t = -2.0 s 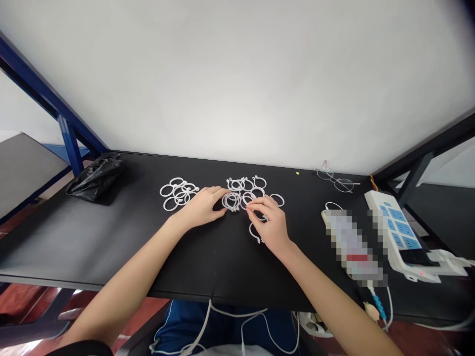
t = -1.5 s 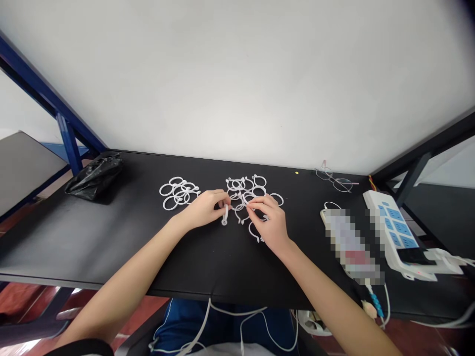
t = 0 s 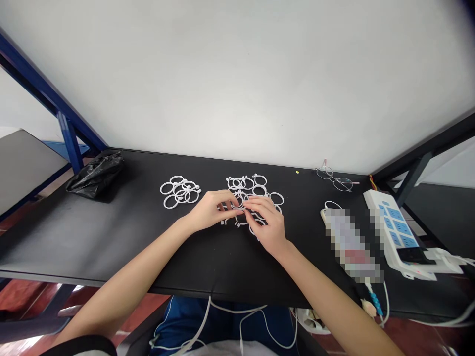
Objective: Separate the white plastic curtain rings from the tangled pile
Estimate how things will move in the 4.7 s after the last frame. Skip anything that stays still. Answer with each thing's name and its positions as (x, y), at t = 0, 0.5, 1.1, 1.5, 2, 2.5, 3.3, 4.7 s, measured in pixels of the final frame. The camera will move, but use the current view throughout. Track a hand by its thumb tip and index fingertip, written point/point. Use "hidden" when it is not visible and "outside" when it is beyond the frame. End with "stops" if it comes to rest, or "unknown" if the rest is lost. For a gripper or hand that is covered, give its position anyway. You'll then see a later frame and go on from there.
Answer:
white plastic curtain ring: (235, 204) (234, 207) (235, 207) (236, 205) (232, 207) (233, 208) (233, 209) (191, 184)
left hand: (242, 213)/(239, 209) (239, 206)/(232, 210) (240, 207)/(228, 215) (240, 211)/(242, 192) (240, 209)/(234, 209) (240, 210)/(235, 210) (242, 210)/(235, 213) (203, 181)/(192, 182)
right hand: (248, 209)/(242, 208) (240, 218)/(240, 208) (245, 213)/(241, 210) (250, 210)/(248, 212) (249, 214)/(247, 223) (247, 216)/(248, 224) (248, 216)/(249, 225) (235, 224)/(241, 224)

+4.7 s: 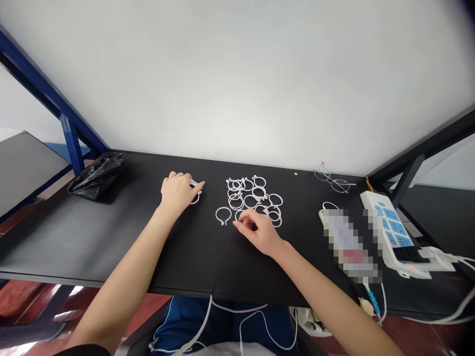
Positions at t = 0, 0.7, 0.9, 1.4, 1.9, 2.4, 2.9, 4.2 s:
white plastic curtain ring: (223, 215) (223, 215) (223, 215) (223, 215) (224, 214) (226, 219) (237, 208) (229, 216)
left hand: (204, 182)/(192, 184) (201, 186)/(191, 185) (202, 183)/(193, 179) (223, 207)/(224, 205) (218, 210)/(219, 211) (224, 215)/(227, 214) (237, 208)/(231, 209) (242, 224)/(236, 213)

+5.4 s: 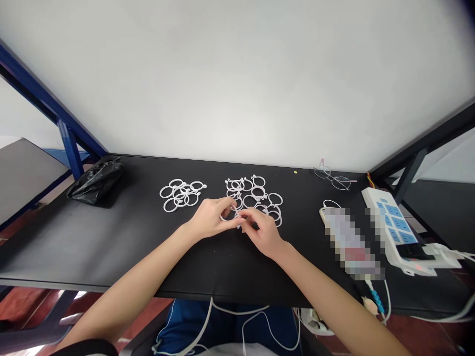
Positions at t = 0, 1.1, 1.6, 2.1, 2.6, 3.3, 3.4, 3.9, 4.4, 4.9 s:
white plastic curtain ring: (229, 214) (230, 217) (229, 214) (230, 215) (229, 217) (229, 217) (229, 216) (234, 211) (219, 201) hidden
left hand: (242, 219)/(233, 211) (242, 220)/(234, 216) (229, 200)/(232, 214) (238, 209)/(232, 221) (233, 201)/(233, 219) (233, 202)/(233, 219) (233, 202)/(233, 220) (248, 222)/(245, 211) (228, 195)/(225, 197) (220, 194)/(216, 197)
right hand: (240, 220)/(238, 218) (239, 221)/(239, 223) (239, 221)/(237, 224) (238, 223)/(243, 233) (237, 223)/(241, 234) (237, 223)/(243, 234) (237, 224)/(242, 234) (246, 213)/(246, 220) (241, 217)/(241, 222) (240, 217)/(239, 219)

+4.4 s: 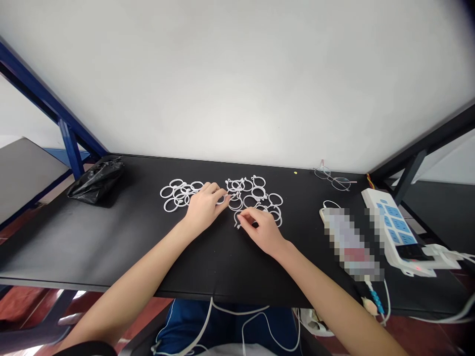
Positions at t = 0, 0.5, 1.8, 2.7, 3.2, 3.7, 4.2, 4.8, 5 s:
white plastic curtain ring: (219, 201) hidden (203, 204) stops
white plastic curtain ring: (241, 218) (241, 218) (239, 223) (239, 215) (221, 229) (233, 220) (239, 211) (237, 205) (237, 207)
left hand: (228, 195)/(225, 197) (220, 195)/(216, 197) (235, 209)/(235, 206) (240, 209)/(233, 207) (239, 209)/(230, 216) (237, 207)/(234, 204) (239, 209)/(237, 208) (238, 202)/(231, 205) (239, 202)/(232, 206)
right hand: (241, 217)/(241, 222) (240, 217)/(240, 219) (241, 218)/(239, 219) (244, 214)/(244, 220) (249, 208)/(244, 211) (238, 219)/(239, 213) (244, 213)/(242, 219) (244, 214)/(238, 208) (245, 214)/(239, 212)

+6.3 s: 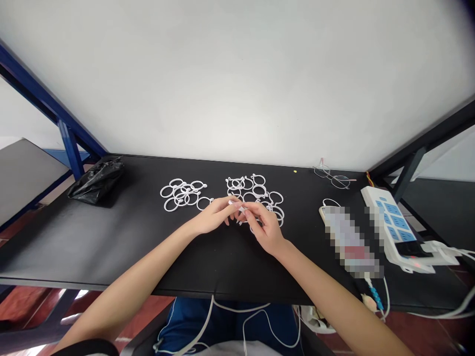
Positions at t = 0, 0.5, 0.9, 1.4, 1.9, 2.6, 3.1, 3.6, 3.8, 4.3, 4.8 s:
white plastic curtain ring: (236, 206) (237, 206) (238, 207) (239, 208) (238, 209) (238, 209) (238, 208) (217, 190) (213, 193) stops
left hand: (241, 203)/(245, 211) (242, 207)/(246, 208) (244, 214)/(250, 209) (245, 211)/(250, 211) (244, 206)/(246, 209) (246, 208)/(246, 212) (246, 207)/(246, 212) (222, 187)/(220, 196) (221, 192)/(215, 193) (221, 197)/(212, 193) (217, 196)/(214, 193)
right hand: (247, 214)/(239, 207) (249, 208)/(249, 220) (252, 207)/(255, 221) (253, 207)/(259, 222) (251, 209)/(256, 223) (251, 209)/(255, 223) (251, 209)/(258, 224) (238, 222)/(236, 213) (238, 225)/(235, 217) (237, 226)/(234, 225) (236, 226)/(234, 226)

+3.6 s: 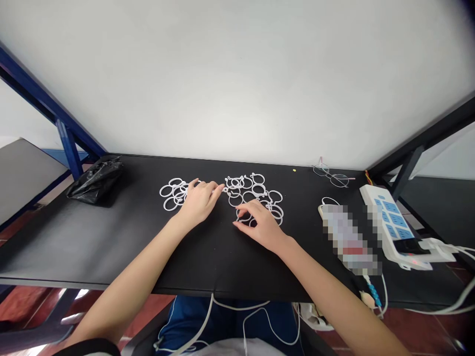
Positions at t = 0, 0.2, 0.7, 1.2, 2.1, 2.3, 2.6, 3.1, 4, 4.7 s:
white plastic curtain ring: (217, 189) (213, 192) (212, 195) (212, 195) (209, 192) stops
white plastic curtain ring: (244, 215) (244, 217) (242, 217) (242, 217) (242, 218) (242, 219) (241, 211) (240, 207) (237, 204) (234, 208)
left hand: (222, 186)/(220, 195) (221, 191)/(215, 192) (220, 196)/(212, 192) (217, 195)/(213, 192) (215, 193)/(215, 194) (214, 192)/(215, 194) (214, 192)/(215, 194) (228, 202)/(242, 197) (234, 205)/(243, 197) (246, 214)/(242, 205)
right hand: (237, 221)/(236, 212) (238, 224)/(234, 216) (237, 224)/(234, 223) (236, 224)/(234, 224) (236, 225)/(234, 225) (235, 224)/(234, 226) (237, 220)/(237, 223) (240, 217)/(237, 219) (248, 211)/(244, 211) (244, 210)/(243, 204)

